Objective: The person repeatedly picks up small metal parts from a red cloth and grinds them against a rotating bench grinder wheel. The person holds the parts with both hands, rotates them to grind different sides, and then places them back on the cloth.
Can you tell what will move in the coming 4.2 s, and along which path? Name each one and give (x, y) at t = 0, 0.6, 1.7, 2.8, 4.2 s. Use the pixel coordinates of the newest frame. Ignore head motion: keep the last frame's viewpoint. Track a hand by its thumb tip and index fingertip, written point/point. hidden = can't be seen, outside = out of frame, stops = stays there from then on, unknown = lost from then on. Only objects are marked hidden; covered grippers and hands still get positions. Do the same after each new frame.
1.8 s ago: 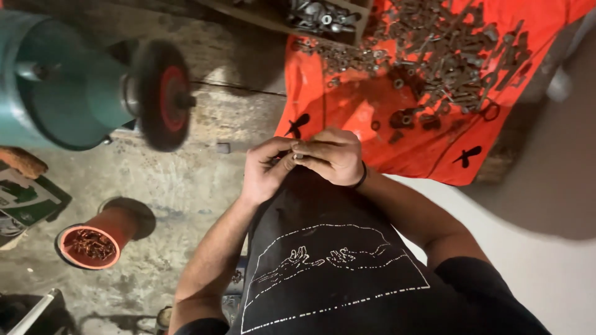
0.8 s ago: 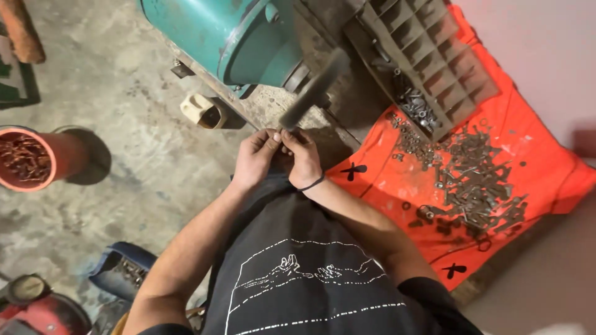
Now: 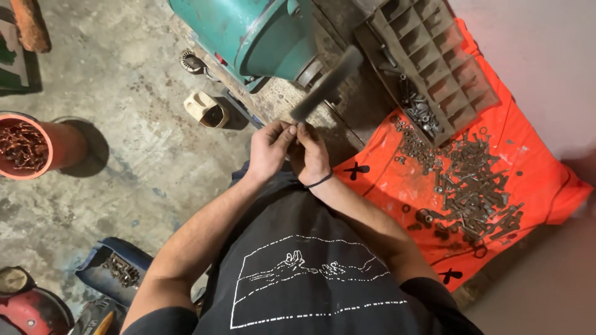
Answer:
small metal bolt: (294, 126) (287, 125) (291, 125) (296, 142) (299, 140)
left hand: (292, 129)/(294, 135) (283, 129)/(288, 136) (288, 130)/(287, 137) (292, 147)/(295, 138) (294, 142)/(295, 145)
right hand: (302, 127)/(295, 126) (292, 130)/(286, 127) (295, 129)/(289, 125) (297, 147)/(303, 139) (301, 143)/(306, 137)

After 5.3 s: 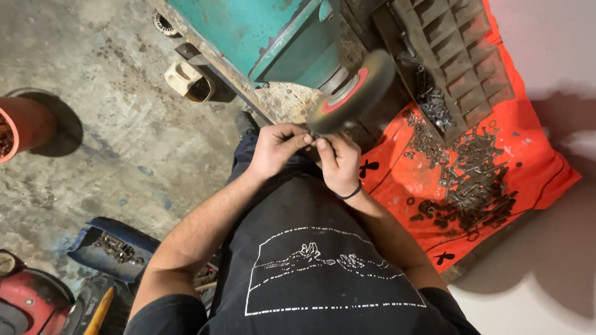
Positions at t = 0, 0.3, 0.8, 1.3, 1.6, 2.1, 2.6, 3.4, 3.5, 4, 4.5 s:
small metal bolt: (314, 138) (314, 139) (315, 137) (312, 137) (311, 137) (309, 138) (311, 137) (323, 149) (351, 135) (443, 121) hidden
left hand: (308, 139)/(308, 139) (309, 137)/(309, 139) (310, 138)/(308, 138) (308, 138)/(305, 133) (307, 137)/(305, 133) (305, 142)/(306, 137) (306, 140)/(305, 136) (320, 157)/(321, 146) (312, 155)/(315, 150) (311, 157)/(312, 165) (325, 179)/(321, 179)
right hand: (319, 139)/(316, 138) (321, 138)/(317, 142) (324, 138)/(317, 148) (322, 136)/(318, 147) (324, 136)/(322, 151) (318, 139)/(313, 147) (313, 141)/(308, 140) (327, 154)/(327, 163) (351, 139)/(354, 138) (444, 120)/(452, 122) (423, 159)/(426, 156)

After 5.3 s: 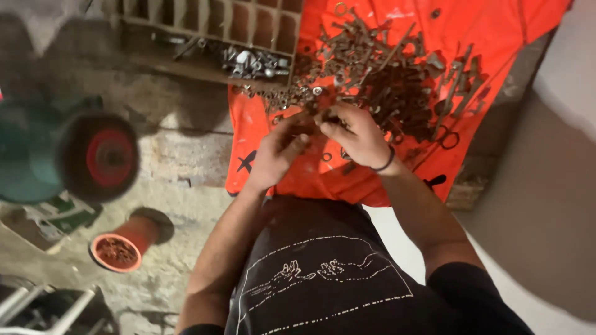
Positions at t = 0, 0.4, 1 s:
long rusty bolt: (319, 117) (293, 155) (197, 192)
left hand: (302, 135)/(303, 115) (289, 171)/(288, 152) (188, 205)/(181, 193)
right hand: (321, 127)/(321, 120) (293, 158)/(297, 151) (208, 193)/(211, 188)

